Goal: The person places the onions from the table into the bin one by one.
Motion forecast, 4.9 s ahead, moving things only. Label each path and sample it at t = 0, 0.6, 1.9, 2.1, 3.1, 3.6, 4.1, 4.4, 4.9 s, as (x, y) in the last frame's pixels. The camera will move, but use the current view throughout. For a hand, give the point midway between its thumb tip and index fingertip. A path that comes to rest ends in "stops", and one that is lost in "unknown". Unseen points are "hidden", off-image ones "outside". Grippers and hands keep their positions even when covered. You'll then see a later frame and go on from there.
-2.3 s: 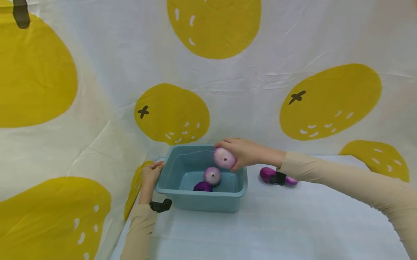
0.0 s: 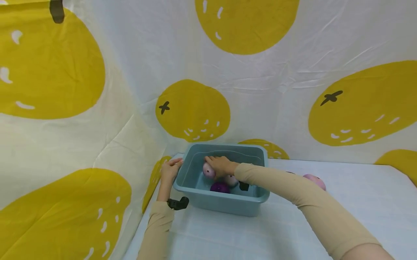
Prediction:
pale purple onion: (209, 170) (214, 174) (218, 173) stops
right hand: (208, 172) (212, 173) (221, 159) (229, 153) (290, 158) (311, 169) (321, 174) (324, 178) (316, 179)

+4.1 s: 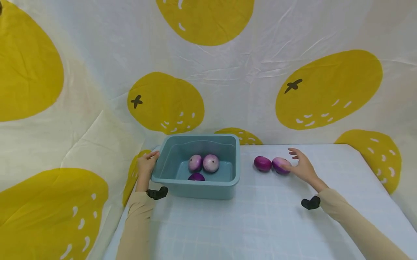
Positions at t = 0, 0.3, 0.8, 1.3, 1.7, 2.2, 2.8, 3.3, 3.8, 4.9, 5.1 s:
pale purple onion: (281, 165) (281, 165) (281, 165) (281, 165) (281, 165) (282, 167) (283, 164) (269, 151) (244, 142) (203, 160) (202, 164)
right hand: (287, 158) (290, 161) (284, 163) (280, 163) (279, 165) (280, 167) (281, 164) (265, 151) (240, 143) (201, 163) (200, 166)

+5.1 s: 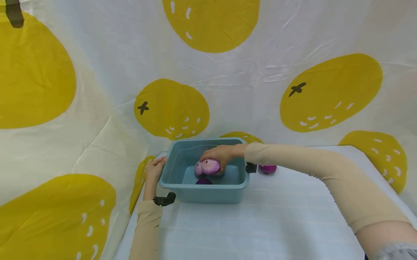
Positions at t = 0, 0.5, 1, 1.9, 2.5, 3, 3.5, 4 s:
pale purple onion: (211, 167) (206, 167) (210, 174) (210, 175) (219, 180) stops
right hand: (208, 169) (205, 170) (210, 175) (209, 178) (210, 177) (212, 171) (222, 162) (235, 157)

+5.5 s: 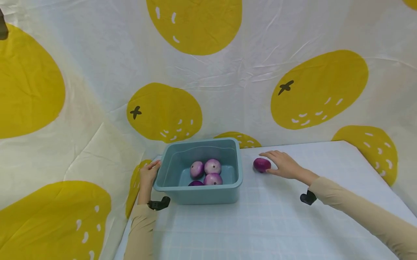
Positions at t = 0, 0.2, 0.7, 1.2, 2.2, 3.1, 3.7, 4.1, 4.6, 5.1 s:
dark purple onion: (262, 165) (262, 165) (262, 165) (262, 165) (260, 165) (259, 164) (260, 164) (257, 158) (253, 152) (249, 137)
right hand: (264, 164) (265, 165) (267, 165) (262, 166) (258, 165) (257, 167) (258, 166) (256, 160) (251, 153) (247, 139)

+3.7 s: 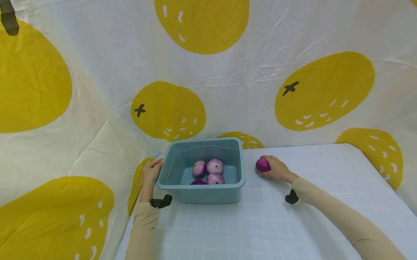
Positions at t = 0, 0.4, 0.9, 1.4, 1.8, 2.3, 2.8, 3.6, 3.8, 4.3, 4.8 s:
dark purple onion: (263, 165) (260, 159) (256, 152) (252, 137) (239, 133) (220, 135) (205, 141) (200, 161) (202, 165) (204, 171) (205, 177)
right hand: (261, 167) (259, 161) (254, 153) (250, 139) (236, 135) (217, 137) (201, 144) (200, 165) (202, 168) stops

